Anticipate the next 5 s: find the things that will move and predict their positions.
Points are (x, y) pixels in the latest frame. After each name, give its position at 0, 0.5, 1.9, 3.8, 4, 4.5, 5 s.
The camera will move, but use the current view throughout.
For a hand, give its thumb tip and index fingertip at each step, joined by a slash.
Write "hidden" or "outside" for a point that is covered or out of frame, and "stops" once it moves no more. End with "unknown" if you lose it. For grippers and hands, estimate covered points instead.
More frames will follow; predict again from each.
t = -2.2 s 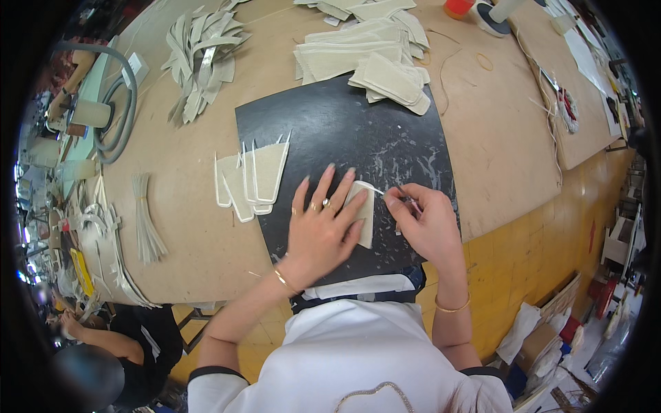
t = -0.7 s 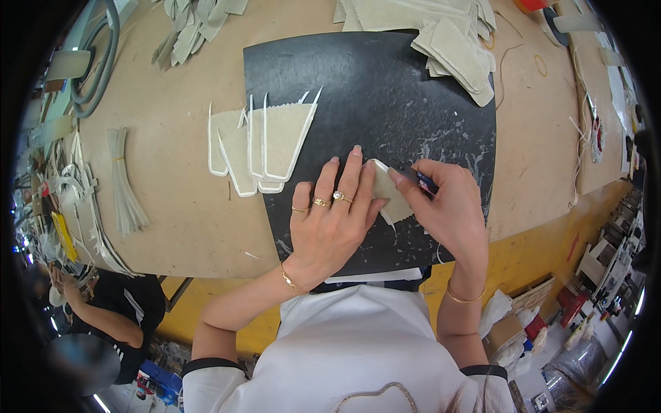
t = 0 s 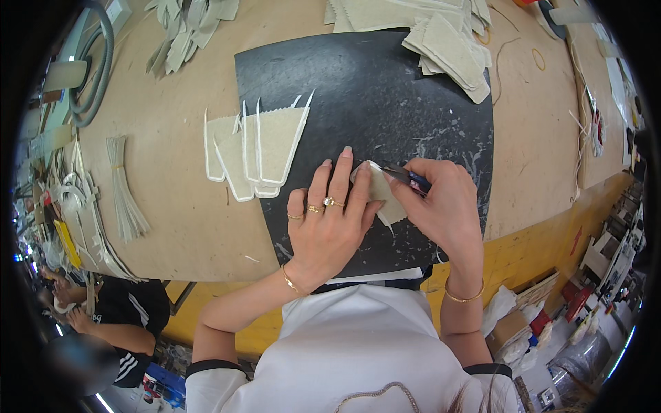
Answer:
black thread snips: (409, 179) (468, 206) (455, 212) (424, 177) (442, 171) (438, 167) (432, 166)
thin white tape strip: (380, 169) (432, 194) (426, 203) (399, 175) (415, 171) (416, 167) (412, 166)
left hand: (370, 199)/(361, 167) (359, 221)/(346, 177) (369, 229)/(377, 182) (366, 230)/(373, 184) (360, 227)/(359, 182) (362, 216)/(361, 172) (359, 212)/(364, 170)
right hand: (395, 181)/(406, 189) (440, 206)/(451, 190) (435, 212)/(435, 189) (413, 179)/(422, 167) (428, 173)/(439, 166) (431, 173)/(438, 162) (426, 173)/(434, 162)

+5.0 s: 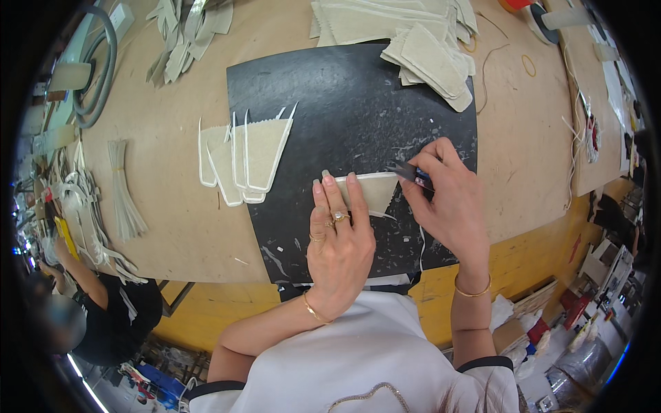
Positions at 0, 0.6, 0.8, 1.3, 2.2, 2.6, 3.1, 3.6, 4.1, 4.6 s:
black thread snips: (415, 174) (425, 180) (495, 177) (410, 177) (433, 172) (434, 174) (434, 194) (442, 180) (451, 183) (445, 180)
thin white tape strip: (396, 174) (401, 175) (444, 175) (397, 177) (411, 174) (413, 175) (408, 185) (415, 181) stops
left hand: (345, 219)/(348, 178) (354, 217)/(373, 174) (367, 218)/(375, 174) unknown
right hand: (409, 181)/(417, 170) (418, 182)/(426, 176) (474, 177)/(482, 171) (412, 187)/(410, 167) (435, 179)/(437, 166) (436, 180)/(439, 171) (430, 199)/(434, 191) (428, 186)/(434, 178) (441, 187)/(447, 181) (437, 182)/(442, 179)

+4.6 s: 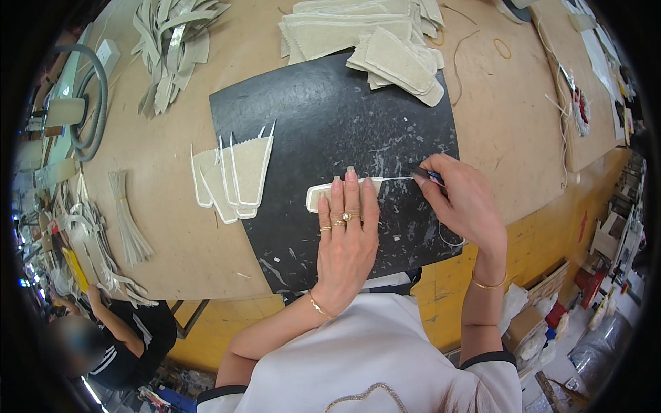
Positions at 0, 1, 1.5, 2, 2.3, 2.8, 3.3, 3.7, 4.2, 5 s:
black thread snips: (430, 176) (522, 146) (401, 189) (424, 184) (423, 182) (427, 184) (444, 164) hidden hidden (418, 244)
beige tapered fabric piece: (345, 196) (347, 195) (348, 202) (346, 204) (345, 207) (215, 154) stops
beige tapered fabric piece: (399, 60) (399, 60) (399, 60) (399, 60) (399, 60) (399, 60) (399, 60) (394, 63) (385, 50) (365, 174)
thin white tape strip: (403, 179) (438, 172) (438, 172) (433, 167) (409, 158) (421, 157) (436, 157) hidden hidden (397, 250)
left hand: (362, 221)/(364, 181) (355, 215)/(375, 178) (337, 230)/(365, 182) (338, 232)/(359, 186) (335, 229)/(328, 198) (202, 158)/(183, 147) (400, 91)/(398, 77) (379, 90)/(388, 75) (377, 50)/(373, 47) (385, 247)/(394, 237)
right hand: (422, 179)/(428, 175) (517, 154)/(524, 142) (403, 201)/(401, 169) (407, 184)/(412, 160) (416, 183)/(424, 158) (429, 188)/(432, 176) (436, 172)/(443, 158) (417, 142)/(421, 135) (410, 145)/(413, 138) (404, 255)/(406, 241)

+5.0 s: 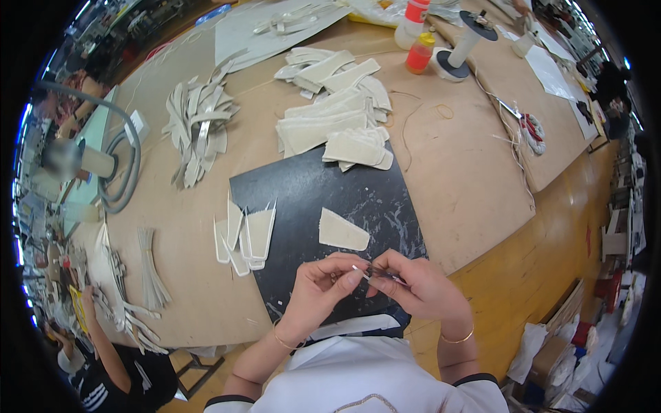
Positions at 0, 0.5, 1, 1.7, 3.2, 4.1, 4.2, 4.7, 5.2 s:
black thread snips: (384, 274) (382, 278) (415, 280) (382, 281) (357, 248) (396, 256) (396, 259) (460, 266) (519, 247)
beige tapered fabric piece: (342, 231) (342, 231) (355, 238) (339, 257) (339, 257) (350, 261) stops
thin white tape strip: (362, 272) (350, 277) (365, 275) (335, 286) (328, 244) (355, 250) (357, 251) (402, 264) (386, 251)
left hand: (357, 275)/(365, 270) (347, 282)/(349, 274) (360, 285)/(352, 243) (326, 287)/(332, 285) (317, 253)/(308, 238) (334, 281)/(335, 255) (334, 281)/(335, 255) (330, 285)/(340, 251) (335, 280)/(356, 250)
right hand: (373, 282)/(376, 274) (355, 289)/(357, 281) (382, 293)/(380, 282) (354, 295)/(353, 286) (350, 250)/(363, 258) (380, 258)/(390, 264) (382, 261)/(391, 267) (438, 283)/(450, 278) (496, 249)/(502, 240)

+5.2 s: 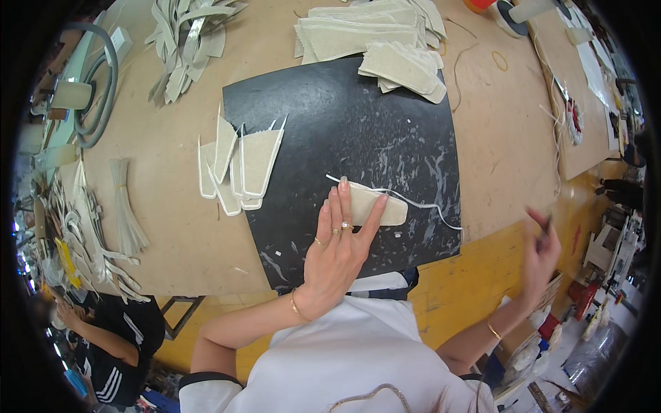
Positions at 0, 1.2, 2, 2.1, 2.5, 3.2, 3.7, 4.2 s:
black thread snips: (543, 233) (391, 186) (406, 190) (419, 198) (433, 208) (425, 204) (422, 206) (431, 213)
thin white tape strip: (418, 204) (361, 186) (368, 188) (379, 192) (393, 200) (391, 200) (391, 201) (394, 205)
left hand: (346, 227)/(377, 194) (362, 228)/(379, 196) (357, 227)/(361, 197) (353, 227)/(354, 192) (349, 228)/(350, 186) (348, 229)/(362, 190) (346, 238)/(373, 194) (349, 241)/(367, 192)
right hand: (521, 227)/(527, 219) (364, 195)/(388, 193) (386, 193)/(398, 203) (399, 200)/(410, 209) (413, 208)/(427, 223) (411, 207)/(428, 220) (411, 209)/(427, 222) (415, 218)/(425, 227)

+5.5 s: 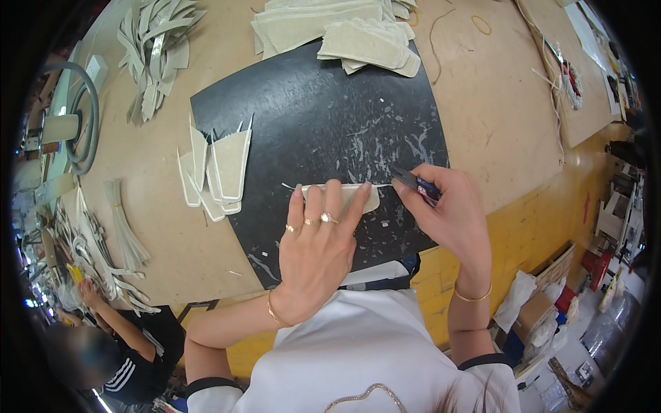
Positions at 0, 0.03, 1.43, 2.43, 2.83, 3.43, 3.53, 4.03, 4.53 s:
black thread snips: (418, 184) (418, 184) (405, 191) (403, 191) (403, 190) (508, 178) (509, 165) (348, 137) (349, 148)
beige tapered fabric piece: (344, 199) (344, 199) (361, 201) (360, 200) (361, 200) (350, 166) (353, 174) (352, 177) (356, 183)
thin white tape strip: (381, 185) (381, 185) (379, 178) (378, 178) (379, 177) (416, 160) (400, 159) (328, 150) (327, 156)
left hand: (335, 232)/(369, 187) (337, 232)/(368, 186) (338, 214)/(363, 177) (347, 213)/(367, 177) (346, 211)/(374, 176) (338, 173)/(315, 146) (339, 183)/(315, 156) (338, 186)/(322, 161) (335, 185)/(323, 161)
right hand: (404, 187)/(413, 195) (403, 185)/(412, 194) (394, 190)/(403, 199) (394, 194)/(402, 201) (394, 193)/(403, 200) (483, 170)/(487, 181) (491, 157)/(500, 162) (333, 147)/(357, 141) (334, 157)/(359, 150)

